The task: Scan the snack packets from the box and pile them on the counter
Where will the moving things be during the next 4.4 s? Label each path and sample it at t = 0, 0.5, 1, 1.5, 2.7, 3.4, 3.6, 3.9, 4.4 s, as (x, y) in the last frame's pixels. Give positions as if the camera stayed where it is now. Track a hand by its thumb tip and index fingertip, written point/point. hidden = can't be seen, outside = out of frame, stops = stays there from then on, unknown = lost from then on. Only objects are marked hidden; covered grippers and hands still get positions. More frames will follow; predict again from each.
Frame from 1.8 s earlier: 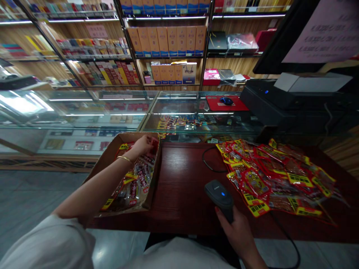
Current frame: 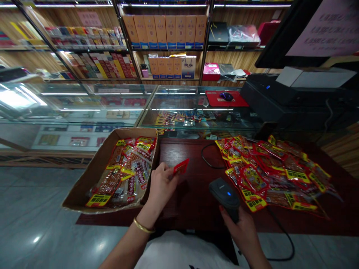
black handheld barcode scanner: (226, 197) (231, 197) (223, 199) (218, 199) (245, 209) (225, 194) stops
small red square snack packet: (180, 167) (188, 174) (185, 164) (182, 163) (283, 144) hidden hidden hidden hidden
left hand: (178, 173)/(181, 170) (184, 176)/(182, 169) (186, 160)/(183, 158) (183, 159)/(181, 157) (268, 144)/(267, 139) (126, 152)/(128, 149) (123, 152)/(126, 148) (137, 155)/(145, 152) (131, 168)/(144, 161)
right hand: (221, 207)/(221, 203) (225, 208)/(224, 203) (219, 210)/(218, 206) (216, 210)/(214, 207) (241, 217)/(237, 218) (220, 205)/(221, 204) (220, 205)/(220, 204) (219, 206)/(221, 206) (219, 205)/(219, 203)

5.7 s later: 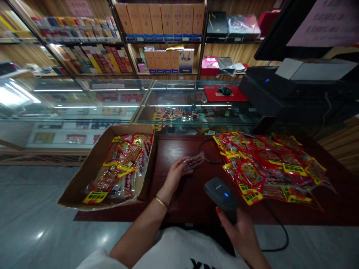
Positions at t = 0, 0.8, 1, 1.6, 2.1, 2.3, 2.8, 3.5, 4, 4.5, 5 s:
black handheld barcode scanner: (222, 197) (217, 198) (217, 196) (212, 195) (220, 198) (227, 202) (230, 202) (217, 194) (222, 192) (232, 199) (227, 195)
clear packet with dark red snack stick: (194, 161) (193, 162) (195, 162) (194, 163) (203, 160) (235, 152) hidden hidden hidden hidden hidden
yellow-ended spicy strip packet: (104, 183) (104, 183) (104, 183) (104, 183) (104, 183) (104, 183) (104, 183) (104, 184) (131, 170) (186, 175) (186, 173)
left hand: (188, 163)/(189, 159) (186, 161)/(188, 159) (186, 161)/(190, 159) (188, 162)/(192, 160) (192, 158)/(196, 156) (226, 147)/(230, 147) (225, 162)/(229, 159) (112, 181)/(108, 174) (134, 169)/(137, 158) (186, 175)/(190, 163) (183, 177)/(188, 166)
right hand: (217, 209)/(218, 211) (214, 209)/(213, 208) (216, 209)/(213, 204) (210, 207)/(208, 200) (217, 209)/(214, 201) (224, 213)/(221, 206) (223, 214)/(223, 213) (211, 207)/(215, 211) (215, 203)/(218, 207) (226, 211)/(225, 206) (221, 206)/(221, 202)

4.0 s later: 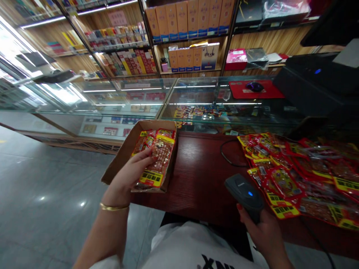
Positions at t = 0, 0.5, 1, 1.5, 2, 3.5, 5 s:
black handheld barcode scanner: (246, 196) (259, 205) (253, 200) (253, 201) (249, 201) (240, 203) (234, 199)
yellow-ended spicy strip packet: (158, 160) (207, 172) (207, 170) (202, 165) (204, 161) (209, 163) (330, 161)
left hand: (160, 160)/(162, 151) (207, 173)/(211, 160) (204, 174)/(209, 164) (201, 162)/(201, 165) (206, 171)/(202, 158) (205, 164)/(206, 160) (138, 146)/(138, 148)
right hand: (239, 206)/(240, 210) (250, 216)/(249, 211) (246, 211)/(244, 206) (246, 212)/(244, 206) (243, 212)/(241, 206) (236, 215)/(232, 210) (228, 211)/(229, 211)

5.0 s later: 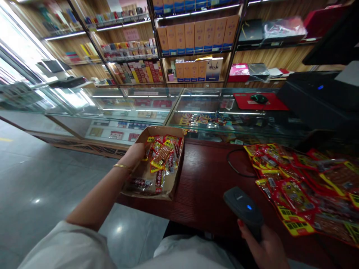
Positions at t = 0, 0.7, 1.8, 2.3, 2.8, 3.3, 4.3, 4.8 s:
black handheld barcode scanner: (245, 210) (253, 209) (248, 211) (253, 212) (255, 214) (251, 217) (267, 221) (251, 211)
yellow-ended spicy strip packet: (146, 152) (173, 148) (213, 174) (206, 168) (210, 167) (217, 173) (328, 168) (328, 168)
left hand: (146, 151)/(146, 153) (169, 153)/(172, 150) (211, 177)/(216, 173) (206, 166)/(210, 166) (212, 177)/(212, 166) (215, 176)/(216, 173) (316, 160)/(325, 162) (179, 155)/(181, 152)
right hand: (240, 223)/(239, 223) (248, 221)/(245, 219) (246, 225)/(243, 219) (250, 225)/(246, 220) (252, 227)/(247, 221) (249, 230)/(245, 227) (264, 232)/(258, 223) (251, 223)/(249, 222)

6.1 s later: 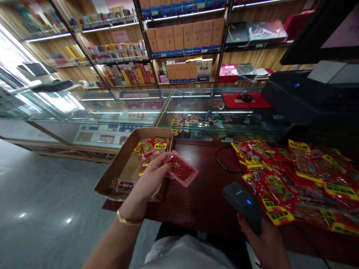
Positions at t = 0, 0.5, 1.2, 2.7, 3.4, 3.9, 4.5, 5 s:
black handheld barcode scanner: (244, 204) (248, 210) (232, 210) (259, 216) (243, 206) (233, 200) (235, 208) (239, 218)
small red square snack packet: (181, 169) (191, 179) (193, 175) (214, 182) (288, 151) hidden hidden hidden
left hand: (176, 166)/(177, 157) (188, 162)/(193, 164) (192, 170)/(190, 164) (207, 187)/(210, 182) (285, 163)/(293, 160) (135, 156)/(137, 155) (138, 155)/(143, 149) (139, 158)/(142, 150)
right hand: (239, 215)/(238, 213) (242, 223)/(240, 220) (230, 224)/(230, 229) (257, 229)/(252, 227) unknown

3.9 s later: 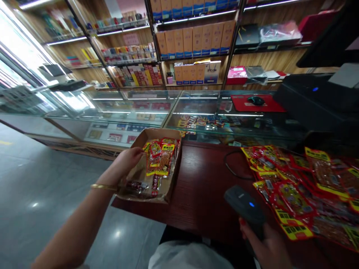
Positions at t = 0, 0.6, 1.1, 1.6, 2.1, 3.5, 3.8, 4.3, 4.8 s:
black handheld barcode scanner: (246, 208) (247, 217) (251, 228) (257, 226) (264, 227) (258, 224) (260, 225) (262, 228) (287, 246)
yellow-ended spicy strip packet: (147, 146) (150, 145) (151, 151) (145, 158) (207, 174) (215, 186) (214, 184) (214, 186) (346, 167)
left hand: (144, 156)/(146, 156) (147, 156)/(151, 150) (147, 158)/(150, 150) (143, 153)/(140, 154) (190, 166)/(193, 164) (214, 194)/(221, 178) (212, 191)/(218, 172) (218, 187)/(218, 170) (329, 164)/(318, 148)
right hand: (243, 222)/(241, 225) (241, 236)/(241, 237) (246, 246)/(246, 249) (253, 242)/(251, 244) (255, 241)/(252, 240) (251, 237)/(250, 236) (252, 239)/(250, 237) (261, 242)/(255, 237) (282, 257)/(277, 261)

